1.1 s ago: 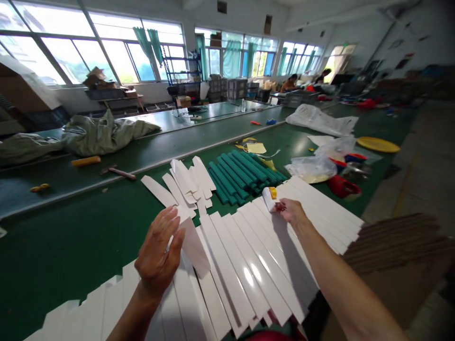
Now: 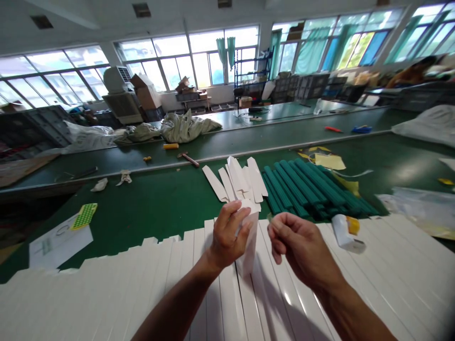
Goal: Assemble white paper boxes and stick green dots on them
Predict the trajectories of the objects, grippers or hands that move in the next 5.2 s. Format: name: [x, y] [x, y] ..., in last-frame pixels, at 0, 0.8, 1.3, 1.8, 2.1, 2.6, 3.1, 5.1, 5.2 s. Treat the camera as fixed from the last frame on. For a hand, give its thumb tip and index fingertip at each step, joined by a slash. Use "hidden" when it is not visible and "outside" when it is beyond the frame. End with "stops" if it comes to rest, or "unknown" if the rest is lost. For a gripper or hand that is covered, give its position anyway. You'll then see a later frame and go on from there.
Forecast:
long white paper box: [248, 242] [245, 239] [242, 231] [242, 253] [240, 244] [240, 246] hidden hidden hidden
long white paper box: [215, 184] [215, 184] [215, 184] [215, 184] [215, 184] [211, 184] [236, 185] [276, 215] [277, 218]
left hand: [246, 222]/[251, 212] [253, 229]/[259, 213] [249, 220]/[238, 200] [241, 222]/[232, 209] [222, 203]/[221, 193] [223, 191]/[226, 191] [240, 179]/[234, 186] [300, 230]/[264, 204] [302, 233]/[263, 205]
right hand: [272, 220]/[273, 233] [253, 221]/[263, 231] [238, 241]/[249, 236] [239, 263]/[244, 254] [237, 270]/[239, 247] [241, 276]/[237, 253] [234, 240]/[253, 207] unknown

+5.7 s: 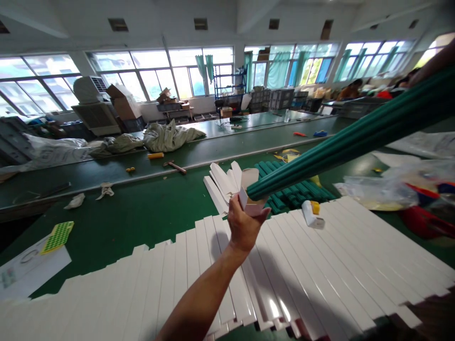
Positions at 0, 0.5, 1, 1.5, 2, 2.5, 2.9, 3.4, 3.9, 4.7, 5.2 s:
long white paper box: [250, 202] [245, 208] [247, 203] [244, 207] [242, 207] [236, 209] [236, 209] [240, 213] [236, 211] [230, 205] [246, 204]
left hand: [271, 208]/[241, 192] [263, 206]/[240, 193] [261, 210]/[237, 195] [239, 206]/[239, 193] [235, 198]/[237, 187] [235, 194]/[238, 185] [235, 196]/[241, 190] [239, 201]/[242, 188] [235, 197]/[240, 191] [227, 200]/[233, 187] [235, 204]/[245, 191]

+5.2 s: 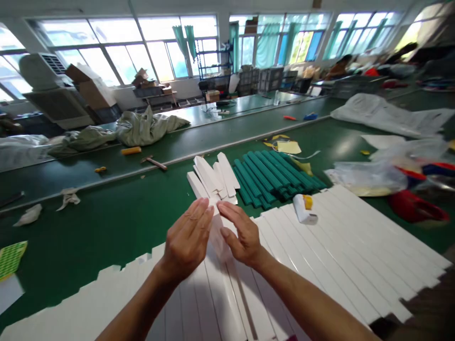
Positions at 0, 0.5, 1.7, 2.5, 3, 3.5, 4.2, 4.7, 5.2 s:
long white paper box: [218, 232] [225, 233] [211, 240] [204, 247] [215, 256] [215, 239] [164, 269] [132, 295] [130, 293]
bundle of green sticks: hidden hidden hidden hidden hidden hidden hidden [246, 191] [266, 186]
left hand: [207, 226]/[217, 211] [215, 220]/[221, 207] [210, 222]/[213, 210] [215, 222]/[202, 199] [225, 231]/[227, 216] [218, 240]/[219, 216] [171, 204]/[158, 197] [140, 241]/[124, 237] [206, 191]/[207, 187]

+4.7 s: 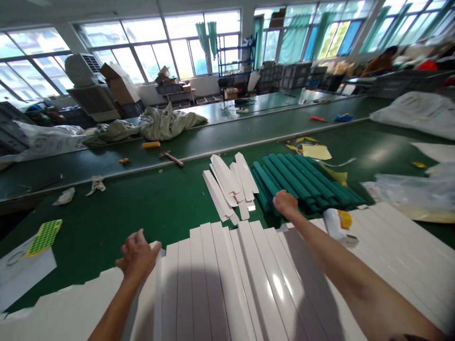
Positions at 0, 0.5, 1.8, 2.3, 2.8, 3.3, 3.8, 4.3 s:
long white paper box: [215, 194] [213, 191] [243, 228] [230, 243] [219, 277] [204, 296] [200, 315] [203, 307]
bundle of green sticks: [269, 197] [302, 198] hidden hidden [224, 250] [207, 263] hidden hidden
left hand: [157, 237]/[143, 231] [225, 193]/[226, 188] [264, 228]/[247, 214] [239, 260]/[223, 256] [237, 269]/[216, 262] [230, 300]/[184, 265] [179, 279]/[183, 254] [198, 283]/[205, 247]
right hand: [277, 196]/[283, 196] [311, 175]/[321, 168] unknown

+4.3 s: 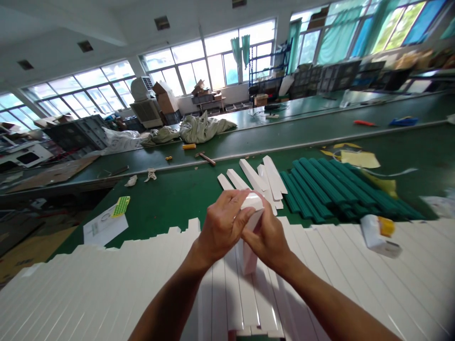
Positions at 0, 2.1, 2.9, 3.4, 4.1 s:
long white paper box: [250, 232] [267, 234] [258, 235] [249, 232] [266, 225]
left hand: [251, 210]/[255, 193] [260, 213]/[274, 194] [254, 213]/[267, 194] [254, 209]/[254, 197] [273, 212]/[263, 187]
right hand: [242, 224]/[253, 192] [397, 234]/[393, 238] [385, 246]/[394, 255] [343, 236]/[354, 239] [275, 205]/[282, 206]

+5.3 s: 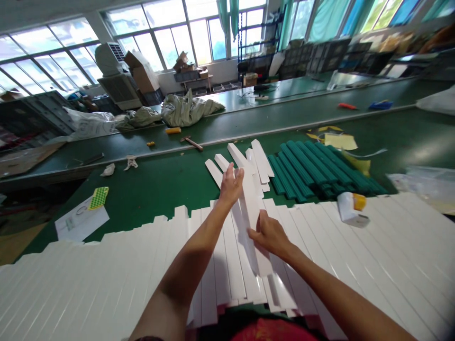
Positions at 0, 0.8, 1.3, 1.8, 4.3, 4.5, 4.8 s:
long white paper box: [252, 218] [250, 239] [248, 223] hidden hidden hidden hidden
long white paper box: [215, 174] [215, 174] [221, 177] [261, 156] [293, 212] [293, 219] [276, 216]
left hand: [240, 171]/[234, 167] [218, 188]/[219, 178] [225, 181]/[229, 179] [260, 176]/[256, 169] [296, 218]/[272, 198] [298, 220]/[267, 192] [288, 215]/[253, 187]
right hand: [251, 228]/[257, 223] [243, 261]/[247, 236] [247, 253]/[248, 237] [238, 203]/[243, 184] unknown

